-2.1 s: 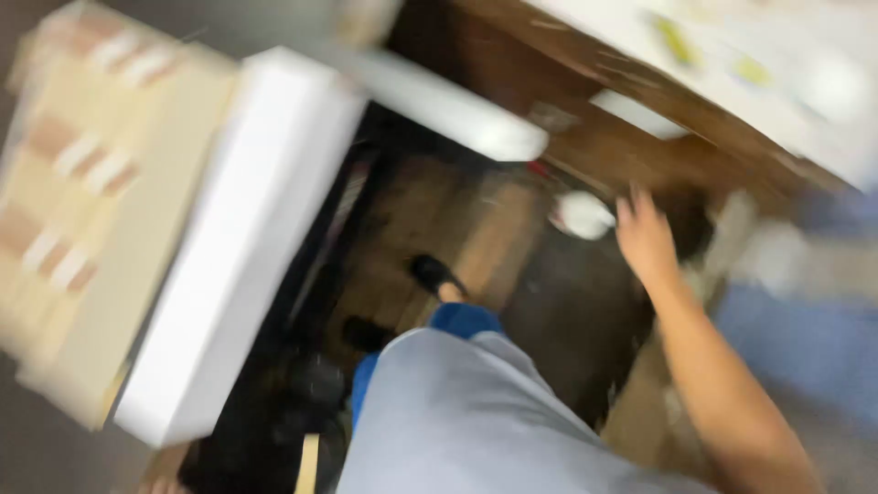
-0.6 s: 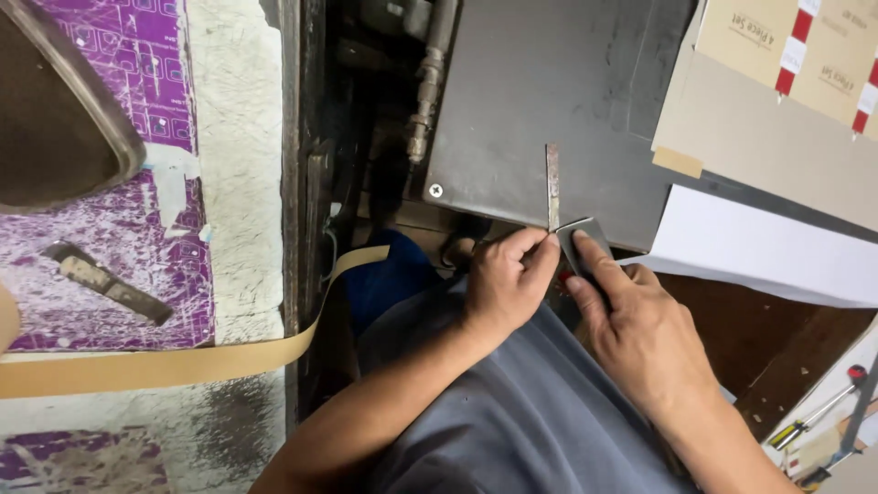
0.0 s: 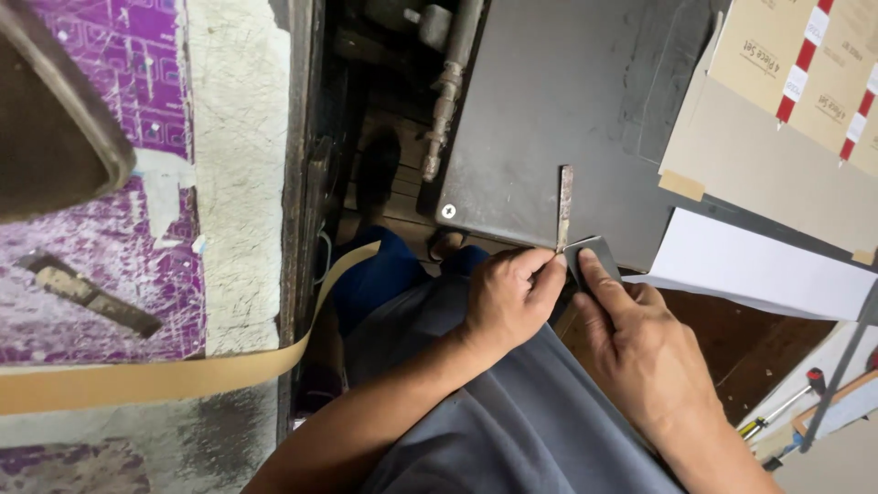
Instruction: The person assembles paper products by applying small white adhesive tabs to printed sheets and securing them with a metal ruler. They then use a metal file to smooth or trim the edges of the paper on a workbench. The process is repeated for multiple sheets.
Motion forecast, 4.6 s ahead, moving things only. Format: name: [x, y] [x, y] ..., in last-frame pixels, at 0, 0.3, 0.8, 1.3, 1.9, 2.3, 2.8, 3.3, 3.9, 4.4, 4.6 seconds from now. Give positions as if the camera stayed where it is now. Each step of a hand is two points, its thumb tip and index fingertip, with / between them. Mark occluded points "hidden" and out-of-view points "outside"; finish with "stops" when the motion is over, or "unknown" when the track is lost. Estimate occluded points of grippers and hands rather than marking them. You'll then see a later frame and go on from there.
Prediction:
thin metal strip: [564, 213] [561, 213] [570, 206] [568, 206] [564, 204] [562, 207] [559, 204] [557, 199] [559, 206] [560, 203] [557, 194]
wooden-handled metal scraper: [597, 272] [595, 268] [599, 264] [598, 262] [594, 260] [592, 263] [594, 260] [595, 258] [600, 255] [599, 235] [605, 237]
right hand: [579, 304]/[587, 251] [575, 297]/[584, 246] [580, 297]/[589, 248] [576, 287]/[585, 238] [574, 291]/[583, 234] [574, 289]/[582, 232] [577, 283]/[582, 227] [581, 286]/[587, 233] [581, 282]/[586, 227] [585, 268]/[589, 219] [586, 273]/[588, 220]

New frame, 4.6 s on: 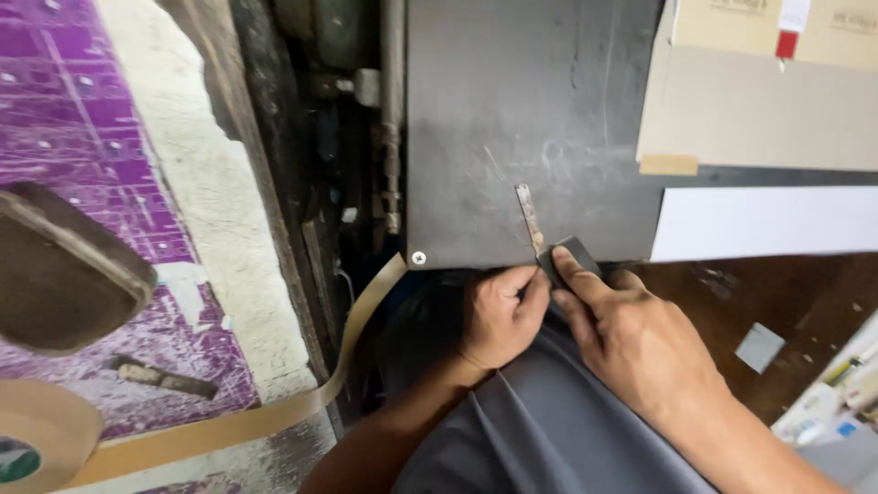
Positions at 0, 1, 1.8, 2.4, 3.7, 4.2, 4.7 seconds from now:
thin metal strip: [531, 225] [535, 240] [531, 240] [531, 251] [529, 243] stops
wooden-handled metal scraper: [573, 269] [564, 276] [563, 274] [564, 272] [558, 261] stops
left hand: [543, 278]/[539, 291] [545, 292]/[540, 302] [540, 276]/[533, 301] [544, 292]/[536, 304] stops
right hand: [558, 308]/[557, 254] [554, 300]/[553, 245] [551, 298]/[554, 246] [548, 300]/[550, 247] [542, 289]/[545, 237] stops

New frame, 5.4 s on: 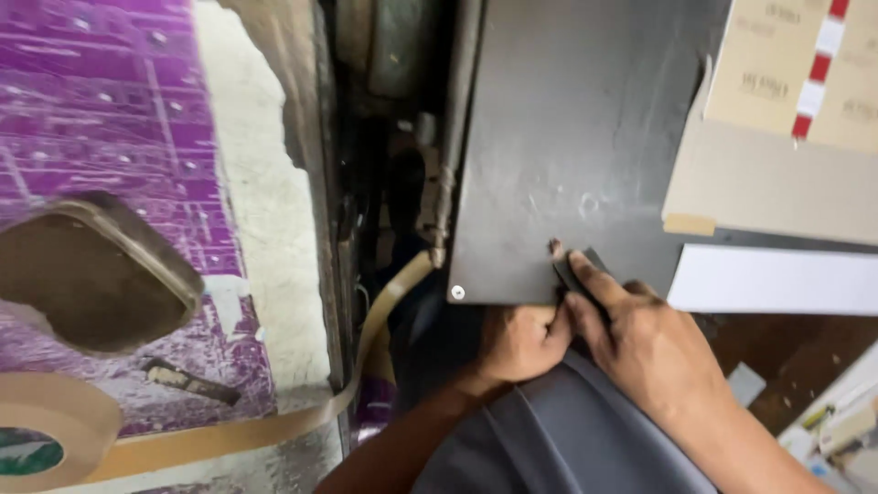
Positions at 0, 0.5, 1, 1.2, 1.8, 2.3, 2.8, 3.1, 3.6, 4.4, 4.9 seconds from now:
thin metal strip: [557, 252] [530, 232] [561, 285] [577, 318] [653, 405] [708, 470] [557, 336] [542, 305] [527, 260] [539, 245] [541, 245]
wooden-handled metal scraper: [586, 279] [563, 260] [607, 251] [596, 254] [742, 344] [762, 455] [618, 393] [601, 337] [568, 300] [560, 274] [552, 223]
left hand: [572, 309]/[556, 322] [563, 298]/[549, 315] [577, 318]/[574, 334] [596, 353]/[584, 366] [637, 446]/[628, 455] outside [556, 362]/[564, 359] [539, 335]/[553, 336] [529, 287]/[531, 306] [533, 276]/[533, 309] [537, 282]/[534, 304]
right hand: [570, 299]/[575, 249] [555, 273]/[565, 226] [585, 275]/[608, 245] [575, 286]/[595, 261] [691, 358]/[693, 337] [736, 450]/[719, 439] [606, 419]/[599, 380] [588, 354]/[617, 300] [556, 325]/[572, 270] [554, 299]/[561, 251] [545, 260]/[557, 215]

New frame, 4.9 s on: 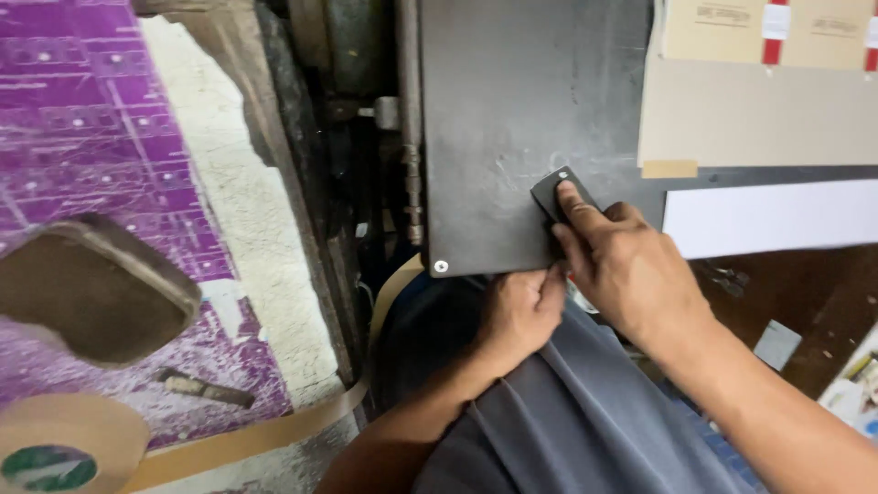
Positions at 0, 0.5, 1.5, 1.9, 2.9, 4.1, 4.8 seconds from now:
thin metal strip: [560, 230] [562, 230] [537, 274] [511, 261] [469, 242] [824, 431] [869, 483]
wooden-handled metal scraper: [567, 206] [587, 256] [612, 285] [669, 376] [638, 441] hidden hidden
left hand: [561, 269]/[561, 292] [564, 264]/[566, 293] [538, 292]/[549, 296] [503, 328]/[500, 357] [462, 261]/[469, 241] [829, 458]/[809, 416] outside/[867, 464]
right hand: [565, 245]/[572, 197] [583, 286]/[587, 241] [618, 342]/[663, 285] [679, 384]/[666, 359] [660, 447]/[672, 449] [739, 396]/[739, 390] outside

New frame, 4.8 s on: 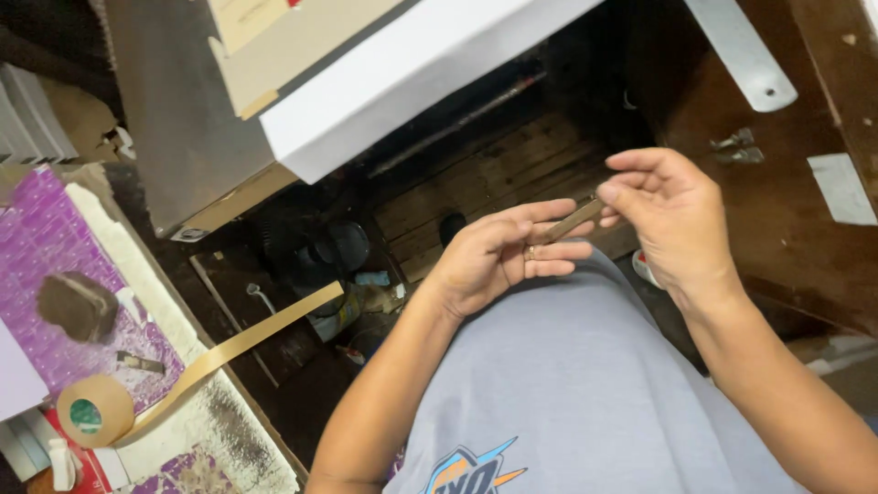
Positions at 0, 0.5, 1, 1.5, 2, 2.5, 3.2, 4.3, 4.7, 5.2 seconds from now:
thin metal strip: [573, 221] [570, 206] [550, 204] [537, 212] [526, 219] [527, 196] [499, 148] [531, 117] stops
wooden-handled metal scraper: hidden hidden hidden outside hidden hidden [536, 236] [580, 201] [583, 188] [583, 202]
left hand: [531, 221]/[569, 206] [533, 222]/[538, 203] [510, 200]/[521, 192] [444, 181]/[464, 185] [526, 207]/[539, 196] [524, 203]/[540, 193] [512, 162]/[530, 152] [549, 138]/[545, 155] [557, 137]/[566, 171] [551, 139]/[561, 148]
right hand: [606, 189]/[608, 167] [611, 183]/[615, 171] [584, 200]/[590, 184] [740, 237]/[761, 225] unknown

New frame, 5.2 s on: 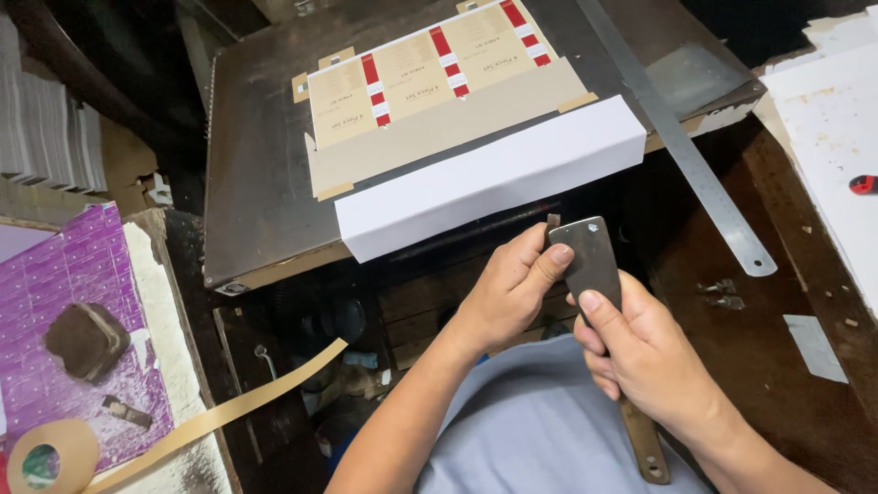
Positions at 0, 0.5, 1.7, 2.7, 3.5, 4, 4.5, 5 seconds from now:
thin metal strip: [553, 225] [530, 232] [332, 259] stops
wooden-handled metal scraper: [601, 302] [572, 294] [245, 270] [238, 265] [242, 262] [238, 263] [219, 259] [238, 261]
left hand: [567, 246]/[572, 255] [531, 253]/[544, 258] [327, 268]/[338, 263] stops
right hand: [587, 295]/[573, 303] [596, 291]/[581, 299] [338, 271]/[329, 240] [332, 268]/[324, 248] [336, 264]/[325, 240] [333, 267]/[325, 247] [318, 264]/[308, 242] [334, 268]/[324, 247]

